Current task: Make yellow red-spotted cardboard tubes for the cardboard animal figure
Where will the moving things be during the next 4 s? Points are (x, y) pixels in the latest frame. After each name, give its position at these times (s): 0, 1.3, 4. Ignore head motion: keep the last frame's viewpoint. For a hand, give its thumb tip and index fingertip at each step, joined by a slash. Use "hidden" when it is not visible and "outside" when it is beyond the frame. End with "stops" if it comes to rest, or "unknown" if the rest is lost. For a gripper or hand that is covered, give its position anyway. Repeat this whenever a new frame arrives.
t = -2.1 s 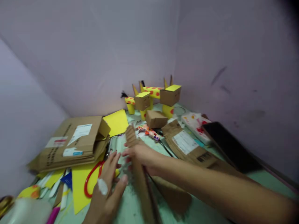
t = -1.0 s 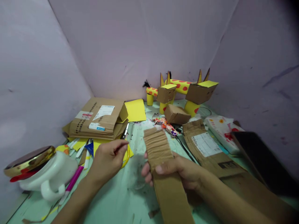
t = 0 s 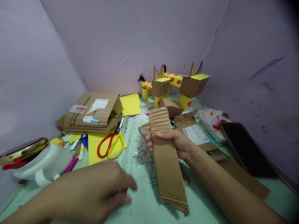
cardboard strip with red-and-white tape: hidden (156, 151) (124, 165)
creased brown cardboard strip: (167, 160) (138, 146) (108, 154)
right hand: (156, 134)/(149, 128) (156, 121)/(145, 126) (135, 186)/(131, 185)

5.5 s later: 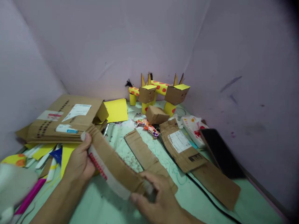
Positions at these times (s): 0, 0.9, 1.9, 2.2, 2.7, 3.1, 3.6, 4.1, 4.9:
cardboard strip with red-and-white tape: hidden (129, 164) (131, 161) (135, 180) (131, 170) (132, 174) (134, 174) (139, 168) (138, 170)
creased brown cardboard strip: (114, 167) (126, 141) stops
left hand: (91, 137)/(95, 130) (117, 151)/(115, 144) (126, 160)/(125, 165) (117, 184)/(131, 172) (132, 170)/(129, 175) (128, 161)/(119, 180) (129, 168)/(128, 170) (131, 173)/(137, 167) (129, 169)/(138, 161)
right hand: (134, 193)/(134, 189) (137, 193)/(128, 192) (133, 194)/(129, 195) (138, 172)/(139, 183) (145, 172)/(132, 167) (142, 179)/(130, 176) (146, 177)/(134, 173) (148, 168)/(141, 168) (147, 168)/(146, 155)

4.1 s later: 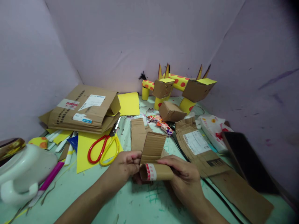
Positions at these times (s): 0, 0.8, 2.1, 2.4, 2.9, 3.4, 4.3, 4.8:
cardboard strip with red-and-white tape: (154, 166) (153, 167) (146, 169) (155, 164) (159, 174) (131, 158) (130, 159) (126, 152)
left hand: (145, 169)/(152, 164) (144, 165)/(154, 158) (144, 148)/(145, 155) (142, 146)/(144, 152) (151, 172)/(144, 178) (125, 160)/(117, 168) (124, 156)/(118, 163) (121, 151)/(115, 158)
right hand: (163, 167)/(156, 165) (161, 166)/(162, 153) (155, 185)/(154, 192) (155, 167)/(155, 170) (151, 171)/(145, 174) (144, 183)/(146, 157) (140, 187)/(140, 176) (168, 155)/(164, 151)

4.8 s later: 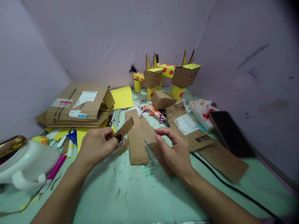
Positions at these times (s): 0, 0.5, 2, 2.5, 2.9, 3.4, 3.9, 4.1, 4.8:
cardboard strip with red-and-white tape: (121, 138) (107, 126) (120, 132) (121, 133) (124, 133) (145, 145) (143, 152) (145, 156) (143, 152)
left hand: (117, 138)/(111, 144) (100, 126)/(100, 129) (113, 130)/(113, 136) (114, 131)/(114, 135) (118, 130)/(116, 136) (137, 145)/(133, 152) (141, 151)/(139, 154) (141, 154)/(136, 154) (138, 148)/(138, 151)
right hand: (158, 135)/(154, 133) (139, 172)/(137, 148) (140, 163)/(134, 161) unknown

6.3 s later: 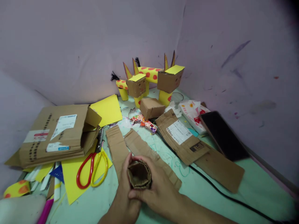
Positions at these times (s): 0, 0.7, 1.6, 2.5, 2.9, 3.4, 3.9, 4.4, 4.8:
cardboard strip with red-and-white tape: (139, 174) (141, 169) (139, 165) (140, 152) (141, 151) (141, 151) (147, 147) (155, 140) (151, 146)
creased brown cardboard strip: (118, 151) (118, 151) (118, 151) (118, 151) (118, 151) (118, 151) (118, 151) (122, 159) (116, 158)
left hand: (145, 183)/(130, 155) (138, 181)/(134, 155) (131, 176)/(131, 153) (126, 169)/(128, 153) (121, 170)/(124, 154) unknown
right hand: (126, 195)/(132, 161) (137, 178)/(134, 156) (139, 173)/(135, 147) (139, 160)/(137, 144) (139, 160)/(139, 143) (139, 160)/(139, 144) (141, 154)/(148, 136) (148, 146)/(155, 131) (143, 156)/(149, 135)

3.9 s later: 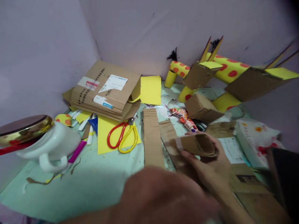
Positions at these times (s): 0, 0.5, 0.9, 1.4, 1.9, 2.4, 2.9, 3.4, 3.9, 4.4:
cardboard strip with red-and-white tape: (196, 146) (216, 144) (206, 147) (187, 149) (169, 116) (157, 107) (164, 108) stops
creased brown cardboard strip: (153, 142) (155, 141) (156, 138) (153, 131) (146, 129) (144, 134) (151, 140) (157, 149) (145, 134) (149, 131)
right hand: (183, 148)/(197, 134) (203, 145)/(211, 133) (191, 153)/(201, 134) (174, 157)/(181, 135) (162, 126)/(169, 109) (153, 122)/(162, 101) (180, 168)/(173, 151) (176, 185)/(166, 181) (177, 207)/(171, 223) (178, 170)/(166, 169)

